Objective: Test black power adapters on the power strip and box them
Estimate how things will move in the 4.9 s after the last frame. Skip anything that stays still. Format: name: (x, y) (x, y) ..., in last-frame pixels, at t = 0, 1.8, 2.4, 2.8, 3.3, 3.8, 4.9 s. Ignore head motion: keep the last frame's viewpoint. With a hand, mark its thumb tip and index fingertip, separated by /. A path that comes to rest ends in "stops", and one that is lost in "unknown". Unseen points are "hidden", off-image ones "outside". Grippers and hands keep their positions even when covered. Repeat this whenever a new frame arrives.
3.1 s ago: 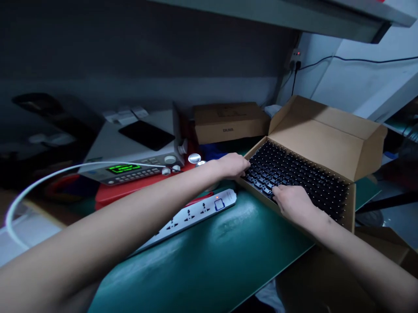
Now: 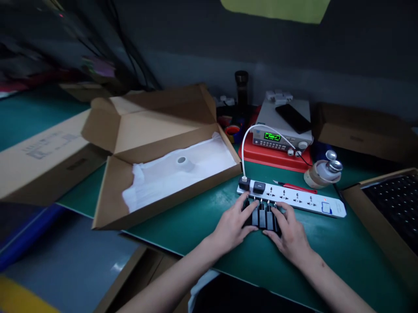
bunch of black power adapters: hidden outside outside outside outside (391, 299) (358, 264)
open cardboard box of adapters: (395, 213) hidden outside stops
left hand: (254, 227)/(258, 203) (376, 261)/(389, 254) (381, 253)/outside (397, 268)/outside outside (332, 255)/(327, 246) (340, 270)/(332, 223)

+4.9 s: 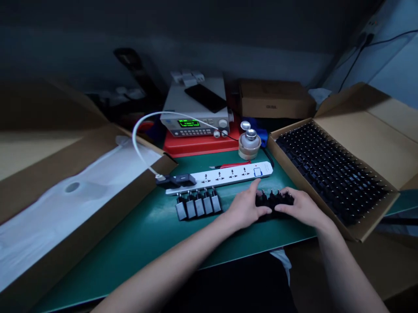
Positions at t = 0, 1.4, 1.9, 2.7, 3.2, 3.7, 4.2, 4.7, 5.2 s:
bunch of black power adapters: (199, 206) (193, 211) (145, 226) (197, 207) stops
bunch of black power adapters: (273, 203) (263, 203) (282, 191) (236, 200) (236, 199) (241, 198) stops
black power adapter: hidden hidden hidden hidden hidden hidden hidden (233, 227) (163, 218)
black power adapter: hidden hidden hidden hidden hidden (281, 141) (280, 142) (246, 229) (265, 192)
left hand: (270, 213)/(262, 181) (203, 221)/(197, 197) (148, 233)/(149, 206) (207, 213)/(188, 194) (190, 215)/(185, 197) (199, 222)/(200, 206) (222, 208)/(229, 193) (236, 232)/(240, 208) (167, 221)/(163, 213)
right hand: (274, 207)/(278, 197) (264, 210)/(263, 191) (282, 200)/(281, 179) (229, 211)/(241, 188) (238, 206)/(248, 184) (289, 140)/(292, 140) (284, 138)/(286, 141) (256, 215)/(252, 220) (268, 177)/(269, 177)

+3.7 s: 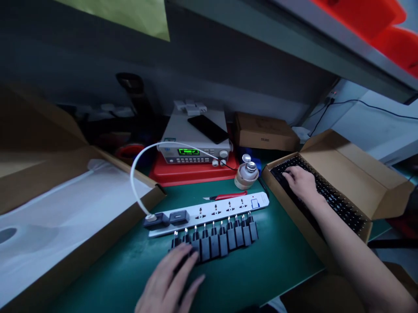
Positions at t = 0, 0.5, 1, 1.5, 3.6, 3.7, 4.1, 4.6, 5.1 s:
black power adapter: hidden hidden (242, 275) (145, 272) (171, 263) (171, 262) (167, 263) hidden hidden
black power adapter: (278, 173) (275, 172) (262, 279) (265, 226) stops
bunch of black power adapters: hidden hidden hidden hidden hidden (283, 164) (289, 213) (279, 228) (278, 233)
left hand: (195, 273)/(198, 251) (220, 249)/(229, 230) (245, 283)/(249, 251) (152, 277)/(144, 263) (181, 266)/(172, 246) (181, 265)/(172, 245) (181, 266)/(172, 242) (246, 218)/(251, 194) (288, 165)/(304, 160)
right hand: (285, 173)/(287, 172) (279, 169)/(280, 172) (271, 261)/(266, 267) (268, 209)/(267, 209) unknown

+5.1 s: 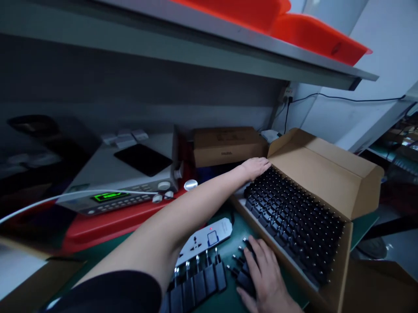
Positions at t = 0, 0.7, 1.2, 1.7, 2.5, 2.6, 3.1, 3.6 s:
bunch of black power adapters: hidden (259, 173) (262, 165) (186, 204) outside outside outside hidden
left hand: (255, 176)/(271, 167) (253, 180)/(267, 171) (256, 171)/(271, 163) (178, 226)/(211, 170) outside outside outside unknown
right hand: (245, 283)/(245, 250) (247, 263)/(240, 252) (242, 277)/(242, 250) (245, 278)/(241, 252) (241, 281)/(242, 249) (242, 279)/(242, 250) (246, 287)/(246, 254) (242, 295)/(246, 256)

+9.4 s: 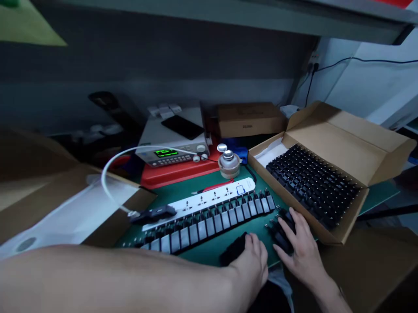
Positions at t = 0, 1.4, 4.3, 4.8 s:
bunch of black power adapters: (282, 231) (273, 243) (234, 253) (234, 253)
bunch of black power adapters: (235, 250) (169, 288) (195, 271) (195, 271)
bunch of black power adapters: hidden hidden (267, 155) (276, 150)
left hand: (260, 288)/(270, 264) outside/(158, 282) unknown
right hand: (279, 241)/(279, 220) (253, 272)/(253, 244) (267, 166)/(272, 149) (277, 163)/(281, 142)

